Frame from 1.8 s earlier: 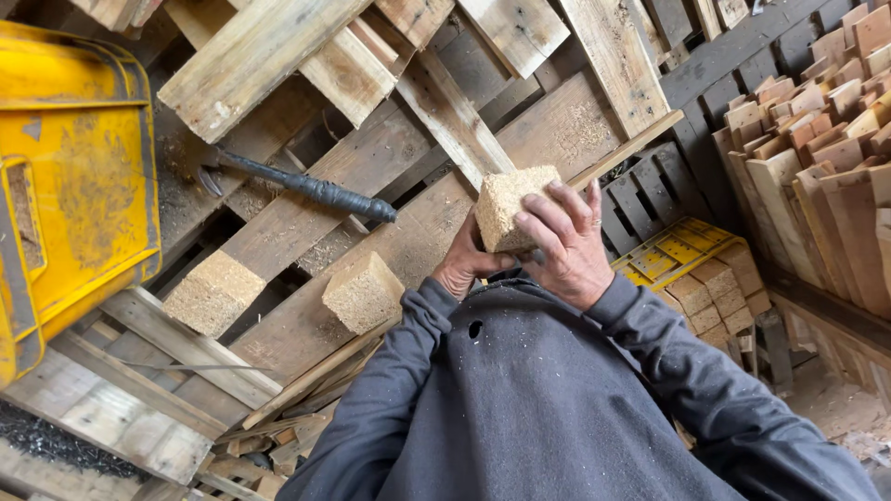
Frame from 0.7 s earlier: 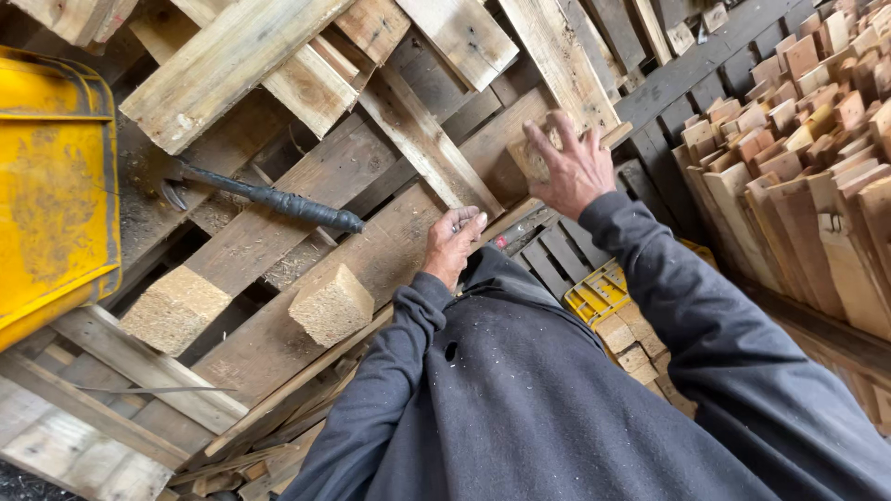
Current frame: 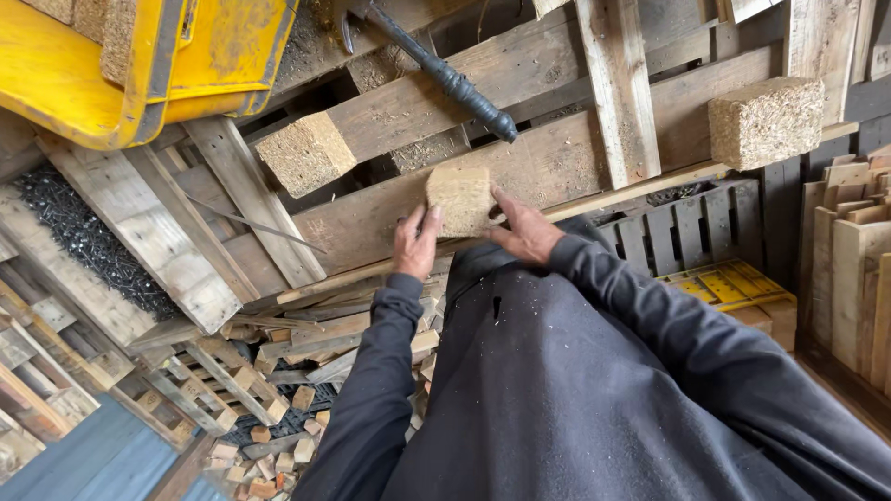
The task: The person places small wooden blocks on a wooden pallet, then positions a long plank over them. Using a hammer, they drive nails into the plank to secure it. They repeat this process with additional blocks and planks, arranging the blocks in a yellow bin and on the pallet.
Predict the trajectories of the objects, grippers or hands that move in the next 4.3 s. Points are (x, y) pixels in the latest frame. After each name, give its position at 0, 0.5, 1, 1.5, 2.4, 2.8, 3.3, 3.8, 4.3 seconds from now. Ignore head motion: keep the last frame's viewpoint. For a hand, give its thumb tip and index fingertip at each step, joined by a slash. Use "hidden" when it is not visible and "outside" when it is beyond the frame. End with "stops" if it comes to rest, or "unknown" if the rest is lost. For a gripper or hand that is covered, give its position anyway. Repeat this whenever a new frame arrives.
chipboard block: (459, 202) (596, 192) (582, 167) (592, 197) (585, 176) stops
chipboard block: (305, 153) (305, 153) (305, 153) (305, 153) (305, 153) (305, 153) (309, 152) (324, 184) (337, 179)
left hand: (438, 205)/(439, 200) (596, 176)/(600, 153) (562, 116)/(550, 130) (581, 185)/(567, 160) (595, 179)/(544, 126) (295, 160)/(257, 164) (280, 147)/(286, 144) (291, 112)/(285, 102) (365, 214)/(300, 176)
right hand: (490, 228)/(486, 186) (574, 236)/(573, 221) (571, 255)/(572, 199) (589, 248)/(590, 220) (585, 235)/(579, 250) (484, 204)/(489, 210) (338, 172)/(331, 116) (337, 267)/(319, 221) (384, 205)/(361, 161)

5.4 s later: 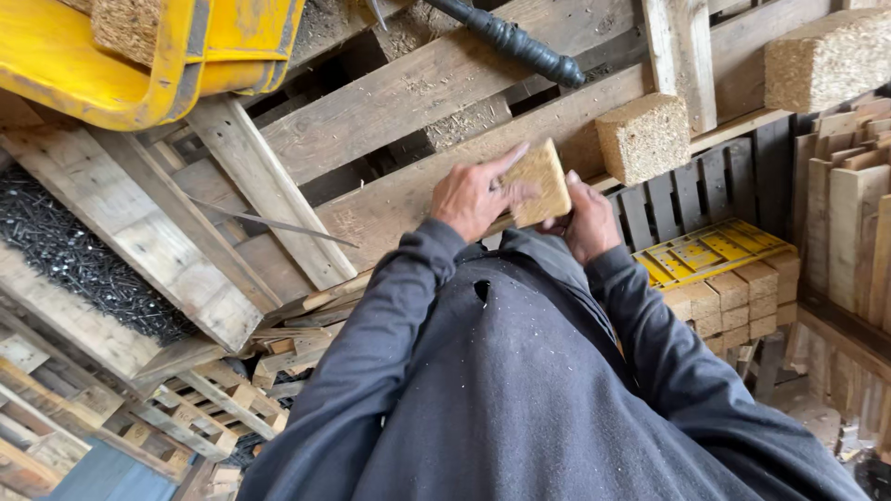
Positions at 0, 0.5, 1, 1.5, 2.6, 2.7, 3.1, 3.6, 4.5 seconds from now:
chipboard block: (536, 182) (477, 198) (484, 174) (494, 192) (537, 169) (535, 170) (495, 184) (511, 164) (511, 164)
left hand: (526, 194)/(517, 151) (467, 209)/(440, 169) (511, 251)/(502, 228) (501, 224)/(492, 231) (508, 227)/(458, 179) (503, 230)/(457, 179) (493, 220)/(477, 224) (464, 213)/(441, 202) (824, 65)/outside
right hand: (575, 176)/(551, 189) (504, 250)/(498, 240) (518, 162)/(496, 150) (524, 175)/(488, 170) (571, 158)/(563, 147) (567, 157)/(558, 148) (527, 194)/(532, 185) (581, 129)/(570, 107) outside

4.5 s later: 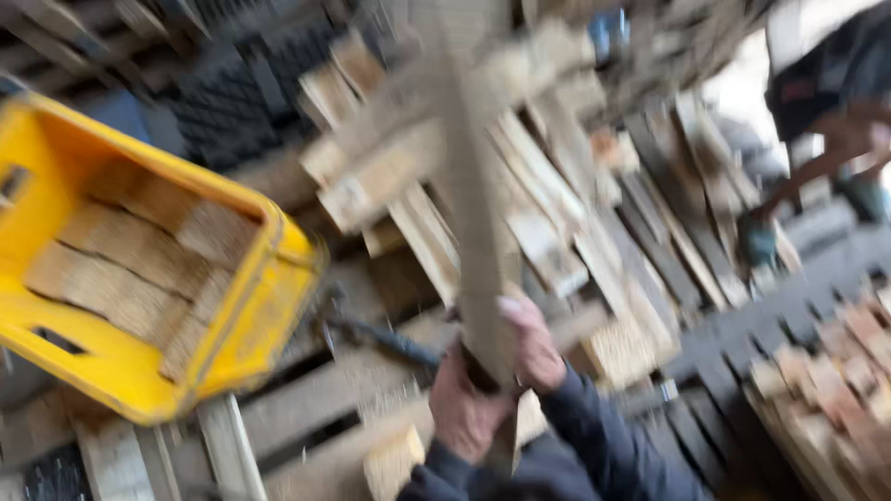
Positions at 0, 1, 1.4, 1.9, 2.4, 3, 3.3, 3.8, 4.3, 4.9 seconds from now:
long pale wooden plank: (473, 195) (536, 380) (519, 424) (515, 422) (526, 419) (516, 410) (511, 416) (502, 415) (503, 413) (488, 400)
left hand: (525, 387)/(469, 336) (461, 457)/(440, 409) (448, 488)/(429, 434) (586, 425)/(578, 366) (591, 409)/(583, 361) (608, 387)/(595, 331) (622, 392)/(601, 329) (618, 387)/(599, 337) (634, 385)/(607, 316) (384, 360)/(391, 349)
right hand: (507, 301)/(471, 293) (648, 323)/(644, 312) (619, 380)/(625, 367) (614, 388)/(631, 365) (626, 387)/(630, 369) (636, 347)/(633, 340) (640, 344)/(637, 341) (645, 345)/(643, 344) (647, 344)/(648, 343) (410, 352)/(402, 320)

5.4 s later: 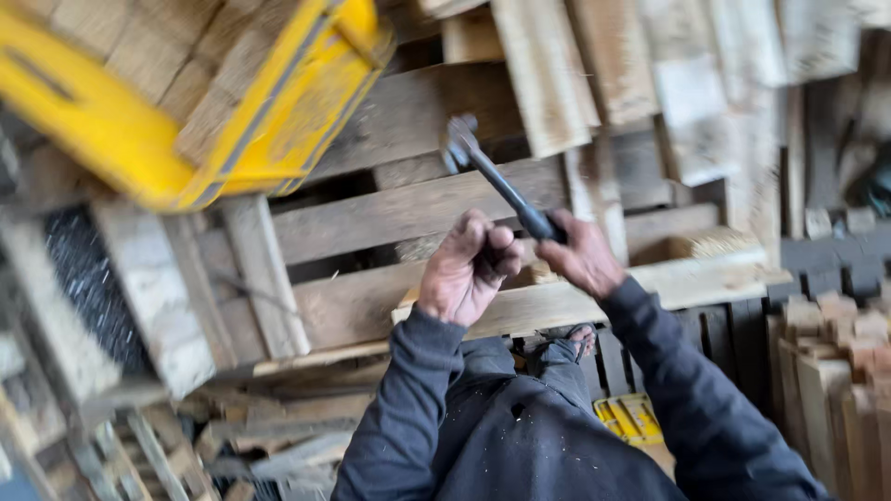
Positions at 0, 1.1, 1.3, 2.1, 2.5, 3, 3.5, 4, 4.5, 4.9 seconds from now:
long pale wooden plank: (578, 296) (629, 322) (624, 322) (606, 316) (623, 324) (625, 320) (627, 314) (620, 321) (640, 324) (652, 323)
claw hammer with black handle: (507, 192) (694, 374) (711, 376) (752, 411) (711, 387) (701, 386) (681, 370) (682, 402) (686, 380) (678, 387)
handful of dark nails: (489, 262) (689, 274) (697, 276) hidden hidden hidden hidden hidden hidden hidden
left hand: (467, 226)/(481, 229) (705, 277)/(706, 269) (713, 284)/(718, 274) (680, 321)/(664, 261) (659, 316)/(653, 272) (662, 318)/(658, 275) (675, 305)/(642, 269) (651, 311)/(648, 255) (662, 319)/(674, 264) (672, 318)/(676, 266)
right hand: (537, 247)/(538, 223) (653, 407)/(652, 414) (664, 414)/(661, 420) (693, 427)/(675, 424) (663, 408)/(645, 411) (655, 408)/(640, 409) (645, 400)/(646, 409) (658, 448)/(672, 437) (662, 412)/(680, 398) (663, 426)/(676, 409)

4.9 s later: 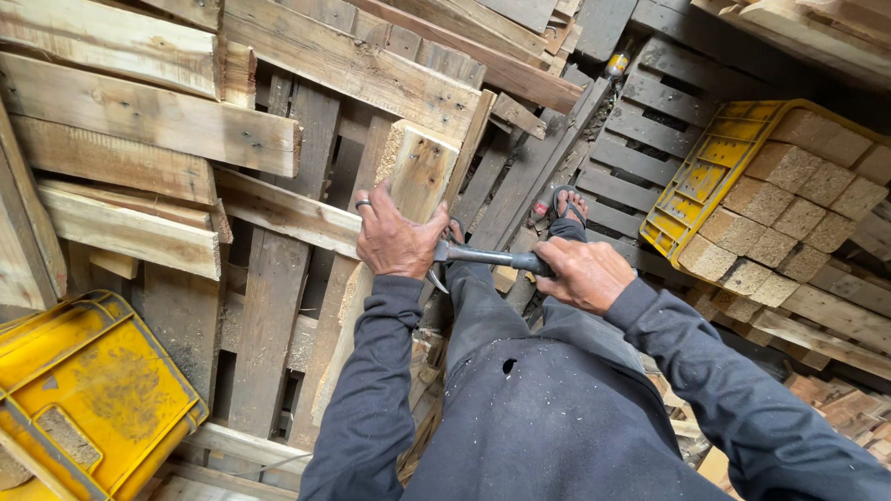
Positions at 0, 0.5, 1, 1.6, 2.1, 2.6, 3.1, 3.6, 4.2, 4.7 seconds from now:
long pale wooden plank: (370, 278) (373, 277) (374, 279) (359, 314) (352, 316) (353, 316) (342, 318) stops
claw hammer with black handle: (494, 257) (521, 265) (530, 243) (579, 189) (489, 183) (507, 159) (490, 186) (468, 168) (494, 196) (501, 202)
handful of dark nails: hidden hidden hidden (360, 191) (343, 189) (344, 184) (399, 204) (389, 204) (377, 204) (374, 187)
left hand: (444, 205)/(385, 179) (448, 213)/(388, 184) (453, 200)/(390, 174) (363, 182)/(359, 176) (321, 161)/(317, 157) (325, 165)/(323, 160) (384, 183)/(394, 162) (363, 168)/(376, 167) (399, 182)/(404, 177) (399, 173)/(381, 161)
right hand: (541, 280)/(542, 253) (565, 296)/(566, 274) (541, 287)/(551, 277) (556, 255)/(556, 256) (498, 219)/(507, 226) (514, 212)/(533, 224) (502, 232)/(516, 245) (462, 207)/(467, 207) (509, 249)/(512, 253) (512, 249)/(520, 253)

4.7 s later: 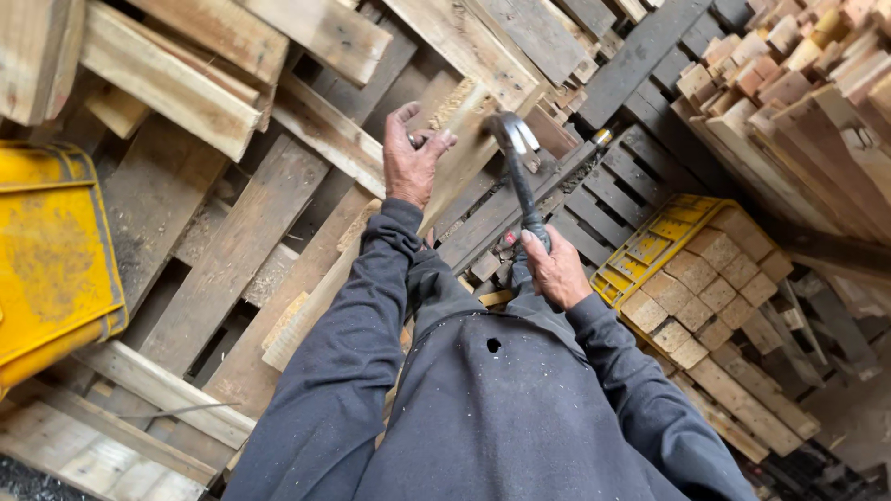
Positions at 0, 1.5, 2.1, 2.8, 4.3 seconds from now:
long pale wooden plank: (365, 239) (375, 242) (379, 245) (368, 247) (404, 220)
claw hammer with black handle: (525, 192) (618, 82) (792, 149) (516, 178) (273, 173)
left hand: (447, 135)/(434, 119) (391, 95)/(392, 95) (400, 109)/(391, 89) (346, 125)/(343, 109) (400, 278)/(344, 232)
right hand: (524, 236)/(526, 246) (610, 203)/(611, 225) (650, 216)/(635, 195) (530, 226)/(543, 240) (374, 274)/(420, 205)

